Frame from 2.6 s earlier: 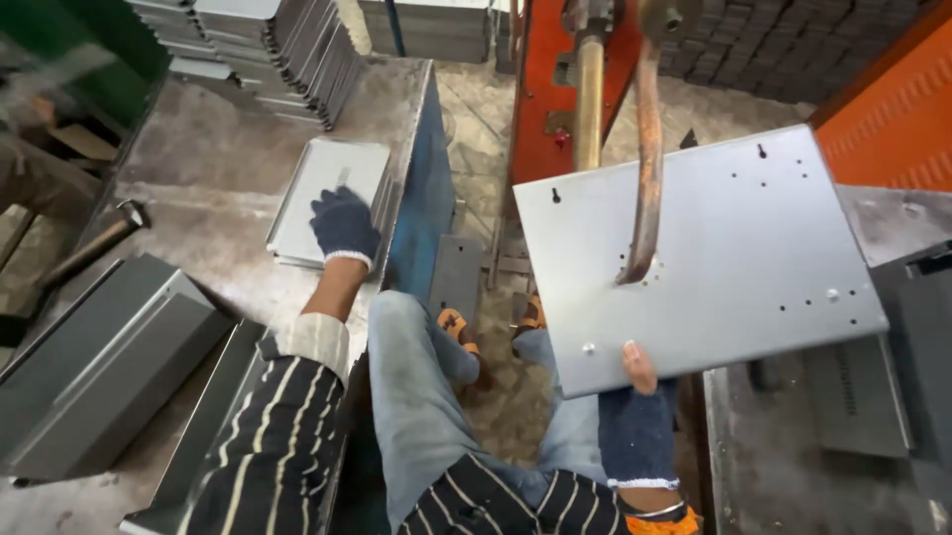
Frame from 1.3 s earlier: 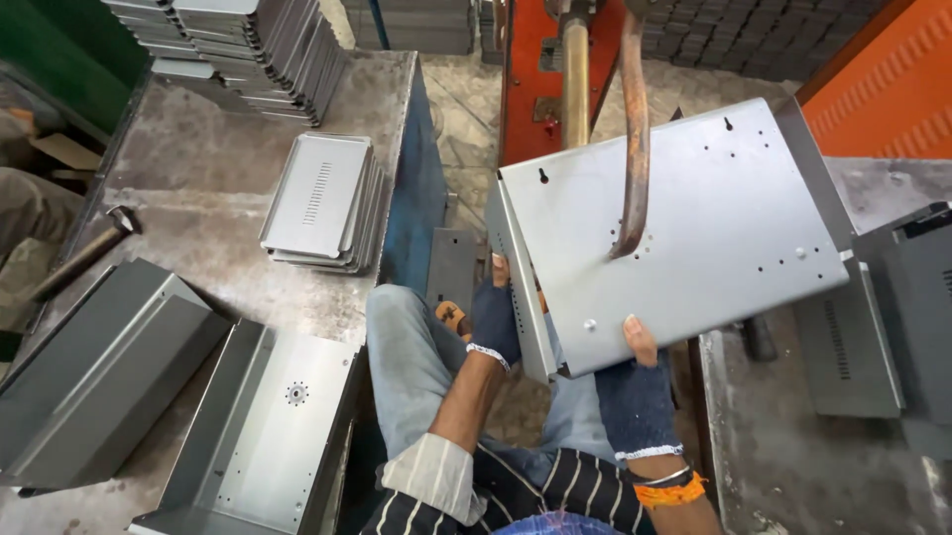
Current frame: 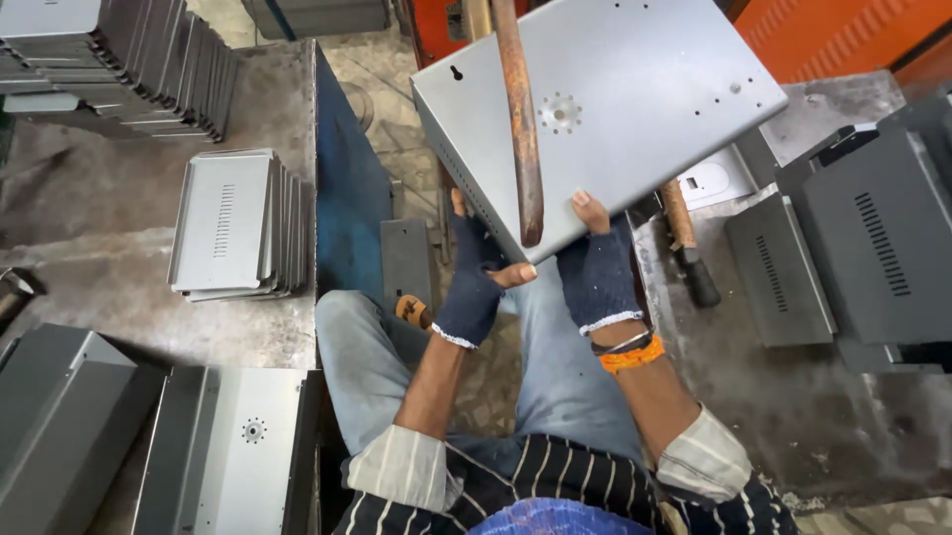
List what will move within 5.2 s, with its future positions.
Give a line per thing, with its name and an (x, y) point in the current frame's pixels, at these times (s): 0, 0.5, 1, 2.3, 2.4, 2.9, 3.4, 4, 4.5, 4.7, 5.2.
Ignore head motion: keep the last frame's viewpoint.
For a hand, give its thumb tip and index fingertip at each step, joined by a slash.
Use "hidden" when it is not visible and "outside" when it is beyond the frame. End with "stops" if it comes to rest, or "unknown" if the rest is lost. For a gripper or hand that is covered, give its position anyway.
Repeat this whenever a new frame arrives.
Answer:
grey sheet-metal enclosure body: (595, 119) (607, 120) (610, 127) (614, 144) (612, 144) (613, 129) (629, 122) (618, 131) (566, 131) (553, 116) (492, 119)
small vented metal end panel: (464, 181) (471, 186) (482, 227) (588, 276) (586, 276) (593, 271) (627, 260) (615, 261) (558, 275) (543, 261) (487, 262)
left hand: (535, 272)/(455, 187) (533, 275)/(459, 190) (529, 282)/(452, 210) (492, 244)/(504, 225) (490, 244)/(502, 226) (492, 247)/(502, 228) (522, 253)/(519, 215) (515, 263)/(491, 214) (458, 266)/(451, 232) (440, 256)/(438, 236) (386, 260)/(401, 265)
right hand: (581, 200)/(576, 186) (585, 216)/(578, 203) (608, 239)/(603, 221) (702, 194)/(665, 188) (699, 196)/(668, 194) (700, 194)/(670, 185) (718, 164)/(683, 127) (713, 168)/(670, 161) (655, 183)/(641, 152) (658, 167)/(640, 165) (583, 172)/(558, 160)

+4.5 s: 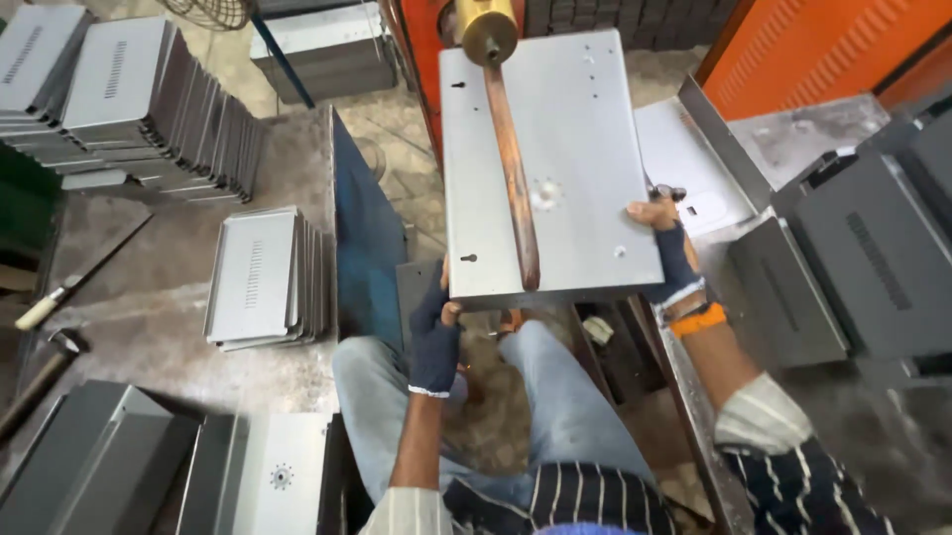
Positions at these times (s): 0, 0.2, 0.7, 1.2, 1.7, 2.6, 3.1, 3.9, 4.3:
grey sheet-metal enclosure body: (546, 166) (534, 154) (478, 161) (491, 162) (552, 268) (659, 186) (661, 192) (643, 182) (636, 174)
small vented metal end panel: (550, 299) (536, 287) (483, 291) (484, 283) (492, 286) (512, 270) (514, 276) (500, 259) (503, 269)
left hand: (455, 297)/(448, 265) (439, 288)/(437, 270) (389, 295)/(404, 299) (391, 279)/(409, 290) (480, 239)/(443, 224) (522, 278)/(492, 220) (526, 282)/(497, 231) (514, 261)/(481, 209) (472, 248)/(477, 214)
right hand: (632, 208)/(618, 180) (633, 193)/(619, 192) (565, 202)/(543, 192) (579, 213)/(570, 204) (610, 232)/(644, 190) (541, 204)/(576, 220) (548, 215)/(578, 227) (538, 196)/(570, 206) (555, 212)/(568, 213)

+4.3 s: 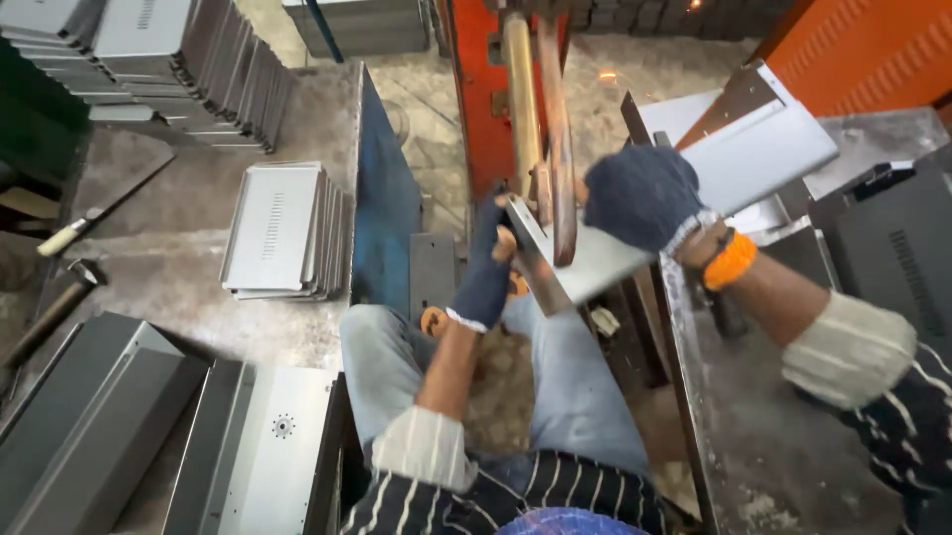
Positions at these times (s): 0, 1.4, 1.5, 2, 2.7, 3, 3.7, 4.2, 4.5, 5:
grey sheet-metal enclosure body: (684, 175) (418, 264) (418, 228) (416, 217) (407, 215) (410, 215) (420, 211) (435, 197) (441, 195) (434, 256)
small vented metal end panel: (533, 256) (356, 179) (358, 134) (355, 124) (348, 125) (355, 123) hidden hidden hidden hidden
left hand: (505, 230)/(514, 197) (516, 235)/(487, 255) (519, 213)/(490, 223) (505, 205)/(486, 212) (501, 219)/(493, 218) (505, 215)/(494, 209) (511, 196)/(495, 195) (537, 189)/(516, 189) (535, 191)/(518, 193) (523, 250)/(504, 245)
right hand: (594, 204)/(607, 207) (563, 315)/(587, 248) (547, 308)/(572, 224) (546, 282)/(579, 211) (545, 283)/(571, 221) (548, 281)/(578, 218) (581, 231)/(572, 200) (597, 215)/(593, 191) (593, 233)/(590, 208) (593, 270)/(600, 228)

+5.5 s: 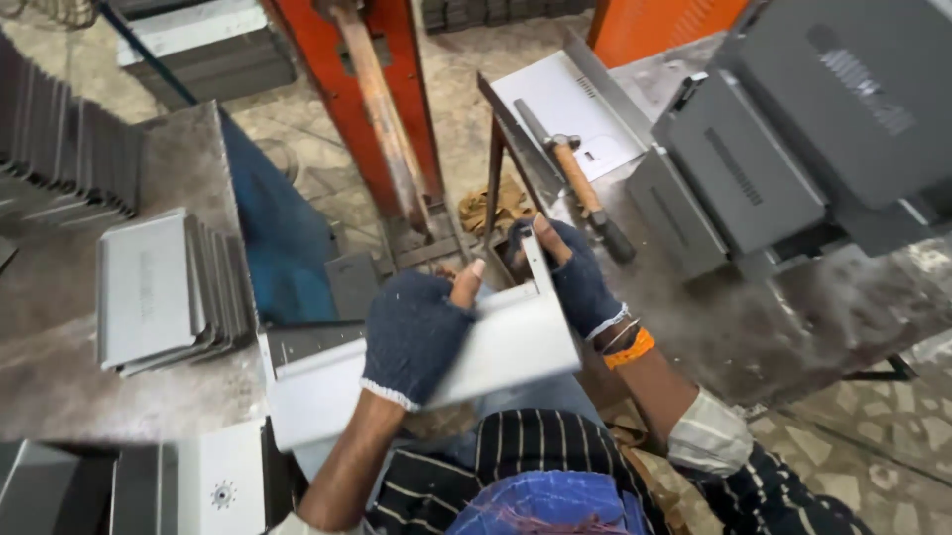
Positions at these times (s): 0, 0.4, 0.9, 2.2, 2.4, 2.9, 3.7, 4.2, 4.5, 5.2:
grey sheet-metal enclosure body: (424, 357) (691, 352) outside outside outside outside hidden hidden hidden hidden
small vented metal end panel: (275, 379) (464, 328) hidden hidden hidden hidden hidden hidden hidden hidden
grey sheet-metal enclosure body: (205, 483) hidden hidden hidden hidden hidden outside outside outside (537, 181)
stack of grey vented metal enclosures: (773, 156) (773, 156) (773, 156) outside outside (583, 169) stops
left hand: (479, 266)/(454, 318) (749, 411)/(735, 389) (777, 280)/(778, 203) (753, 190)/(730, 172) (745, 186)/(724, 162) (649, 252)/(644, 240) (247, 519)/(226, 519) (228, 509)/(181, 497) outside (481, 277)/(484, 270)
right hand: (543, 220)/(522, 256) (655, 205)/(661, 228) (631, 247)/(648, 242) (702, 223)/(738, 226) (699, 226)/(742, 219) (694, 249)/(711, 251) (299, 427)/(300, 410) (227, 474)/(115, 465) (152, 433)/(166, 260) (505, 277)/(489, 264)

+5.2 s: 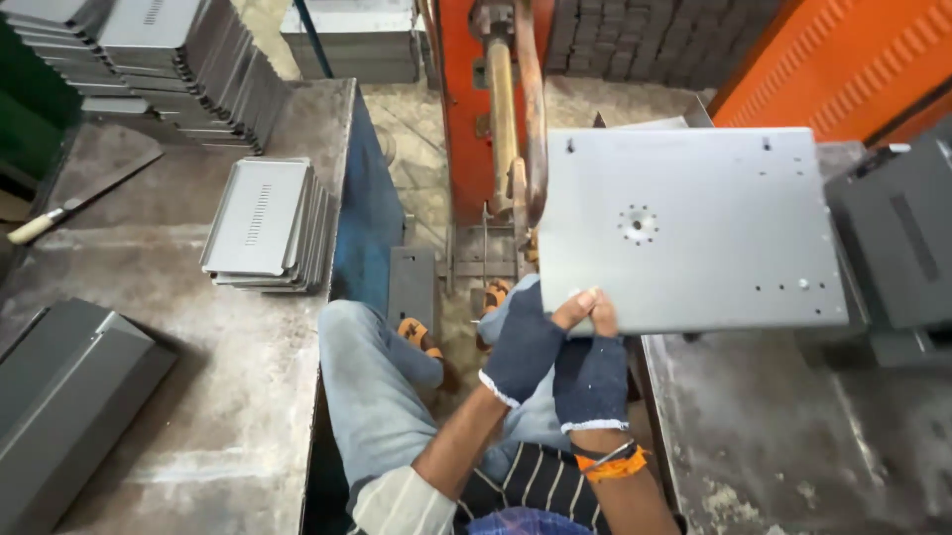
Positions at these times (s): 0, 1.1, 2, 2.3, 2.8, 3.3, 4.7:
grey sheet-metal enclosure body: (687, 230) (605, 217) (589, 214) (591, 218) (590, 208) (590, 147) (598, 154)
small vented metal end panel: (259, 217) (377, 242) (434, 293) (465, 283) (467, 267) (467, 201) (488, 245)
left hand: (589, 302)/(589, 297) (349, 264)/(358, 266) (425, 295)/(455, 293) (440, 277)/(473, 294) (460, 270)/(474, 252) (516, 272)/(464, 195) (446, 240)/(488, 235)
right hand: (605, 310)/(589, 292) (539, 343)/(543, 306) (540, 342)/(536, 307) (539, 345)/(538, 304) (537, 325)/(550, 292) (545, 211)/(549, 209) (582, 245)/(584, 233)

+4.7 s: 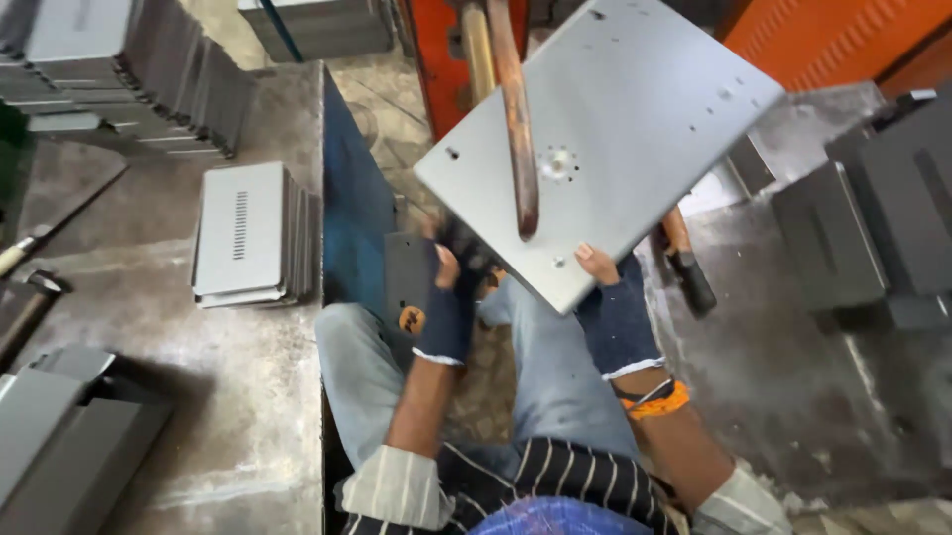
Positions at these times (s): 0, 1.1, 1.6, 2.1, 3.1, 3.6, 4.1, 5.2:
grey sheet-metal enclosure body: (598, 149) (595, 154) (602, 143) (594, 143) (534, 190) (537, 197) (545, 190) (510, 181)
small vented metal end panel: (483, 245) (584, 277) (591, 273) (588, 273) (577, 288) (581, 294) (601, 284) (613, 255)
wooden-handled ball-peen hammer: (675, 230) hidden hidden hidden (699, 242) (569, 419) (541, 352) (527, 337)
left hand: (440, 250)/(484, 240) (482, 248)/(498, 224) (482, 246)/(498, 231) (483, 249)/(490, 228) (479, 248)/(445, 232) (487, 250)/(454, 235) (487, 250)/(459, 238) (475, 253)/(437, 243)
right hand: (590, 256)/(591, 240) (680, 219)/(658, 218) (689, 215)/(665, 207) (681, 209)/(661, 203) (682, 263)/(690, 262) (549, 393)/(548, 370) (518, 368)/(513, 316) (503, 336)/(511, 293)

